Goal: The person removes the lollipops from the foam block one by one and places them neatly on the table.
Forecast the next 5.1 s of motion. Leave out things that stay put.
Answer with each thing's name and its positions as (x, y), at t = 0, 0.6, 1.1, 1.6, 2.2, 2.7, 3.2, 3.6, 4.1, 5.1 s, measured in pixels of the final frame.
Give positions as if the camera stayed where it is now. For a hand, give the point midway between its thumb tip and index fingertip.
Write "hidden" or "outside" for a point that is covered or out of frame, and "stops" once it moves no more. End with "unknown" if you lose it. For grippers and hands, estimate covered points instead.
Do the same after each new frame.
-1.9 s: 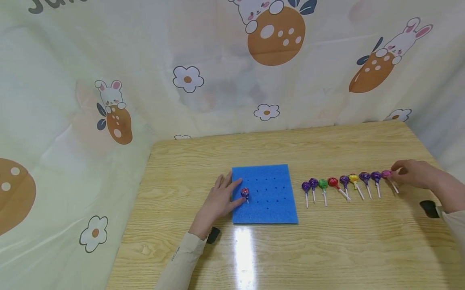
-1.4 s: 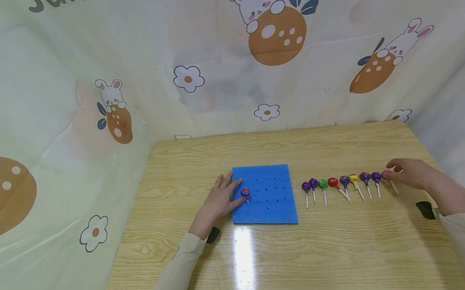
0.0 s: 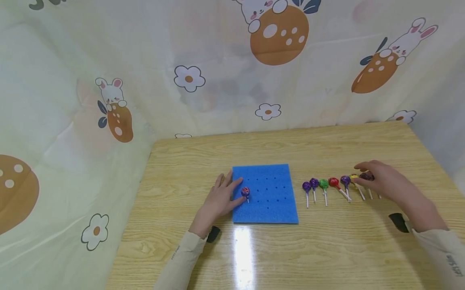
right hand: (356, 173) (341, 175) (331, 175) (318, 177) (300, 181) (287, 185) (270, 191) (258, 192) (251, 192) (253, 189)

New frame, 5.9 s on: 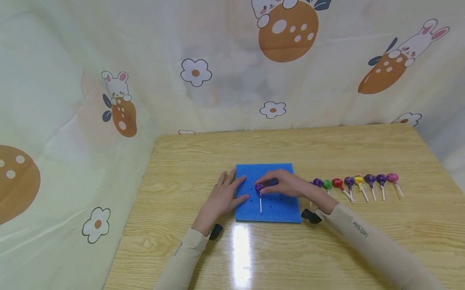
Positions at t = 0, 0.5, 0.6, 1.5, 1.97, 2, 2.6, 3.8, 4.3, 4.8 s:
purple lollipop: (260, 192) (266, 189) (269, 188) (289, 184) (297, 184) (298, 184) (309, 183) (328, 181) (339, 179) (359, 177)
right hand: (265, 186) (271, 184) (273, 183) (293, 178) (300, 178) (301, 178) (312, 177) (331, 176) (341, 174) (361, 171)

